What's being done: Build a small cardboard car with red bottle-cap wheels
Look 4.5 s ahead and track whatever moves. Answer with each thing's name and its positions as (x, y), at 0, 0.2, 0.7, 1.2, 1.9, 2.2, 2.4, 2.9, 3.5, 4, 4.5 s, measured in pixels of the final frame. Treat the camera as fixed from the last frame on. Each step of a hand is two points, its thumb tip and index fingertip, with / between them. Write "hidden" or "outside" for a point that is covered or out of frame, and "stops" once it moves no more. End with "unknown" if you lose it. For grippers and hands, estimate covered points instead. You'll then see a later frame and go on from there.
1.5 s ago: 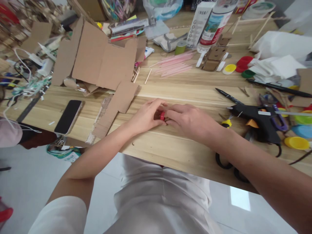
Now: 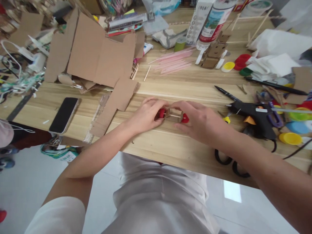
left hand: (159, 117)/(168, 108) (159, 117)/(167, 111) (165, 116)/(166, 112) (164, 116)/(165, 112) (164, 115)/(167, 106) (163, 116)/(168, 105) (163, 119)/(167, 104) (160, 117)/(161, 113) (159, 117)/(162, 114) (159, 116)/(161, 113) (158, 116)/(159, 113)
right hand: (175, 122)/(166, 113) (182, 120)/(175, 112) (182, 118)/(176, 115) (181, 119)/(175, 114) (184, 118)/(179, 117) (185, 116)/(178, 119) (183, 119)/(178, 115) (182, 117)/(181, 116) stops

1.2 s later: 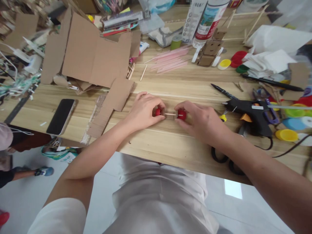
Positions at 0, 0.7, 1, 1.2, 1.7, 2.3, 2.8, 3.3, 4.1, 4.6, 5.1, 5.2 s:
cardboard chassis with wooden axle and red wheel: (169, 114) (169, 114) (168, 114) (169, 113) (169, 114) (169, 113) (168, 114) (168, 114) (165, 112) (162, 113) stops
left hand: (161, 116)/(162, 111) (160, 115)/(164, 106) (160, 115)/(165, 105) (160, 118)/(163, 104) (157, 116)/(158, 112) (156, 116)/(159, 113) (156, 116)/(158, 113) (155, 116)/(155, 112) stops
right hand: (177, 118)/(172, 114) (181, 117)/(176, 116) (182, 115)/(175, 118) (179, 118)/(175, 114) (179, 116)/(177, 115) (179, 117)/(176, 116) (178, 117)/(176, 116) (179, 116)/(177, 115) (168, 114)/(162, 111) (169, 114)/(162, 115) (170, 117)/(156, 114) (170, 117)/(156, 114)

